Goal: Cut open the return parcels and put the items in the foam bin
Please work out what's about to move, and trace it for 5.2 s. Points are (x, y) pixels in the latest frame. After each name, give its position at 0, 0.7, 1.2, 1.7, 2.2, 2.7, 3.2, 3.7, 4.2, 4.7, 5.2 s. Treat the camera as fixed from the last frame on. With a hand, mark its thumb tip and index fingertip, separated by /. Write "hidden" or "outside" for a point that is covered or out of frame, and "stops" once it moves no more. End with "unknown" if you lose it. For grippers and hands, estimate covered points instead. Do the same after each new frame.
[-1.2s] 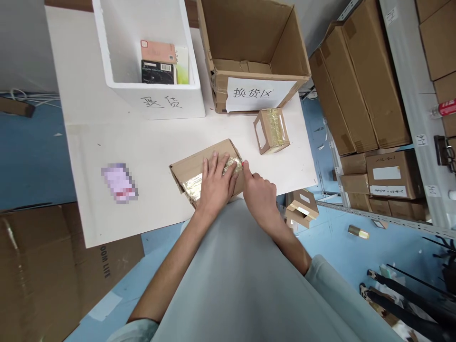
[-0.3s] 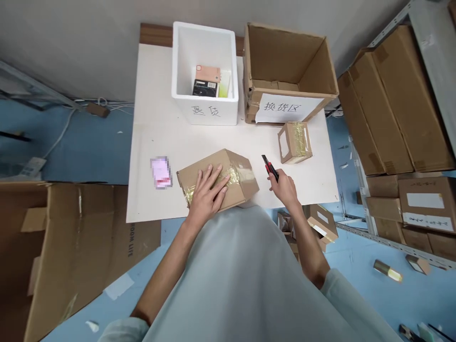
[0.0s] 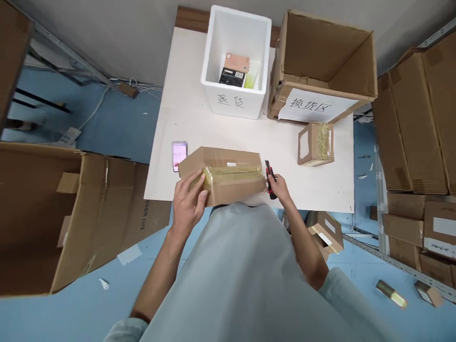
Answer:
long taped cardboard parcel: (222, 176) (260, 176) (260, 174) (260, 175) (259, 175) (262, 176) stops
red and black utility knife: (271, 180) (292, 173) (249, 175) (244, 174) (261, 175) (302, 174) (303, 179) (315, 179) (304, 180) (308, 181) (300, 180)
left hand: (207, 189)/(209, 174) (237, 181)/(234, 171) stops
right hand: (269, 175)/(268, 179) (291, 179)/(291, 175) (253, 176)/(250, 171) (256, 170)/(251, 173) (273, 173)/(269, 176) (311, 174)/(308, 173) (311, 180)/(308, 179) (318, 180)/(317, 180) (312, 181)/(310, 181) (313, 183)/(313, 183) (313, 183)/(306, 182)

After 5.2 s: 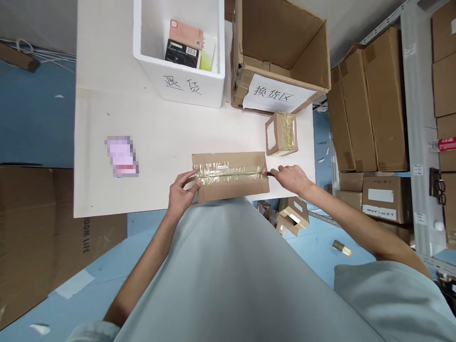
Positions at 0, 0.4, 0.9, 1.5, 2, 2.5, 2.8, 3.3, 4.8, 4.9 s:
long taped cardboard parcel: (231, 176) (232, 177) (231, 176) (231, 172) (230, 174) (231, 174) (215, 169) (195, 170) (198, 171) (200, 168)
red and black utility knife: (269, 173) (272, 175) (283, 172) (277, 174) (271, 174) (290, 174) (278, 174) (244, 177) (259, 180) (256, 182)
left hand: (201, 181)/(198, 170) (202, 181)/(199, 171) (201, 181)/(199, 170) (248, 171)/(249, 155) (249, 172)/(248, 155) (249, 173)/(248, 155) (234, 167)/(231, 150) (214, 167)/(214, 152) (215, 169)/(212, 145) (217, 170)/(215, 142)
right hand: (281, 175)/(274, 174) (284, 176)/(278, 175) (285, 176)/(283, 173) (281, 177)/(275, 171) (285, 176)/(274, 172) (291, 178)/(286, 170) (276, 175)/(272, 172) (247, 182)/(247, 168) (258, 181)/(255, 174) (256, 181)/(252, 174)

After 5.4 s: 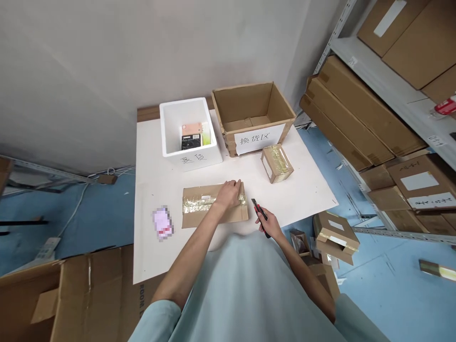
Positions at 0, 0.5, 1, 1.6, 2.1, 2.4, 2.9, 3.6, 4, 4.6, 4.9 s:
long taped cardboard parcel: (214, 204) (243, 197) (241, 203) (250, 212) (251, 214) (249, 213) (224, 217) (217, 215) (215, 215) (215, 214) (204, 225)
red and black utility knife: (260, 216) (275, 195) (260, 209) (248, 241) (245, 247) (270, 213) (257, 208) (253, 213) (245, 208) (257, 201) (263, 197)
left hand: (236, 200)/(241, 180) (229, 199)/(215, 174) (224, 208)/(219, 195) (234, 218)/(232, 203) (235, 217)/(232, 204) (232, 218)/(223, 204) (210, 211)/(194, 201) (240, 210)/(243, 206) (240, 210)/(243, 206) (237, 209)/(241, 204) (217, 225)/(214, 208)
right hand: (258, 211)/(255, 208) (269, 199)/(269, 188) (260, 212)/(258, 204) (256, 248)/(247, 231) (260, 262)/(248, 240) (273, 222)/(272, 211) (258, 212)/(257, 207) (256, 220)/(253, 204) (251, 222)/(247, 205) unknown

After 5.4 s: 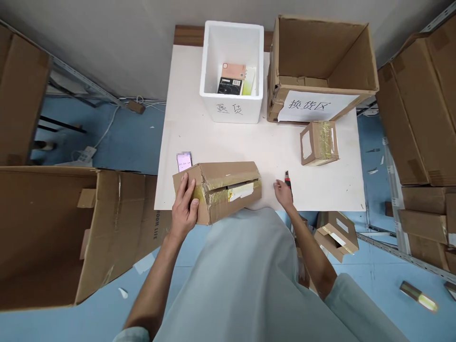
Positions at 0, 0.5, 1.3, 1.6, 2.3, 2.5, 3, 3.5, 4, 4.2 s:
long taped cardboard parcel: (219, 191) (248, 179) (258, 179) (256, 172) (257, 167) (257, 175) (264, 174) (264, 177) (262, 176) (261, 169)
red and black utility knife: (288, 181) (288, 195) (288, 195) (288, 195) (288, 195) hidden hidden hidden hidden hidden
left hand: (198, 198)/(195, 177) (216, 185)/(216, 167) (239, 199)/(222, 173) (235, 192)/(219, 171) (234, 191)/(218, 167) (243, 188)/(237, 165) (255, 178)/(251, 162) (245, 170)/(243, 149) (252, 152)/(254, 140) (264, 155)/(270, 141)
right hand: (276, 182)/(275, 182) (286, 173)/(278, 177) (284, 172)/(288, 154) (278, 162)/(280, 141) (283, 137)/(287, 134) (265, 157)/(262, 150) (265, 168)/(275, 153) (296, 173)/(294, 163) stops

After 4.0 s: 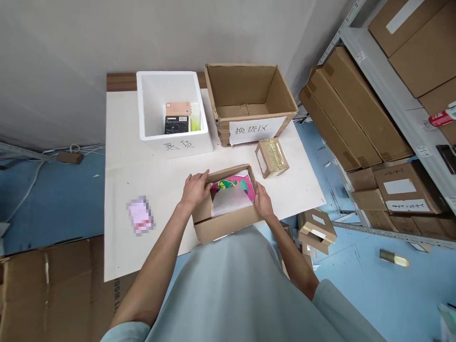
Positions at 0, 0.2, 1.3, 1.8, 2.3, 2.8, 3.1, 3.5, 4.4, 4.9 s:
long taped cardboard parcel: (227, 202) (226, 190) (224, 186) (220, 188) (218, 189) (220, 190) (213, 188) (206, 197) (203, 191) (204, 190)
left hand: (211, 183)/(210, 170) (222, 183)/(226, 168) (240, 201)/(241, 204) (242, 199)/(248, 184) (244, 201)/(247, 179) (236, 203)/(236, 187) (200, 202)/(200, 191) (190, 209)/(188, 197) unknown
right hand: (257, 192)/(254, 181) (257, 192)/(255, 181) (258, 191)/(256, 181) (258, 191)/(254, 178) (258, 194)/(252, 181) (258, 194)/(253, 181) (257, 194)/(253, 182) (256, 193)/(254, 182) (247, 194)/(245, 184) (247, 194)/(245, 184)

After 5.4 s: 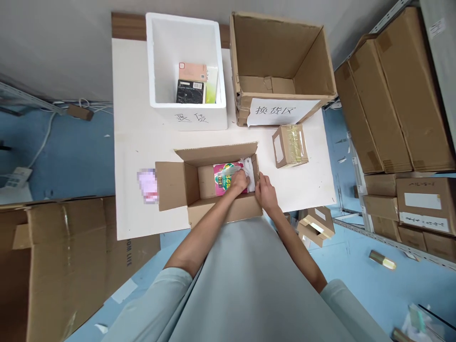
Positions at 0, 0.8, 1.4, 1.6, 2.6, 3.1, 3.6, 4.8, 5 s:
long taped cardboard parcel: (220, 183) outside outside outside outside outside (133, 188) (176, 164) (176, 164)
pink packet with translucent wrap: (232, 178) (210, 182) (227, 163) (269, 165) (288, 191) (289, 192) (289, 192) (285, 190) (283, 187)
left hand: (248, 178)/(246, 175) (219, 178)/(213, 176) (185, 193)/(190, 160) (255, 186)/(251, 164) (293, 214)/(291, 203) (183, 195)/(155, 180) (141, 180)/(150, 182) (275, 210)/(283, 200) (271, 212)/(277, 200)
right hand: (258, 183)/(257, 172) (213, 189)/(205, 187) (277, 190)/(269, 174) (318, 195)/(310, 183) unknown

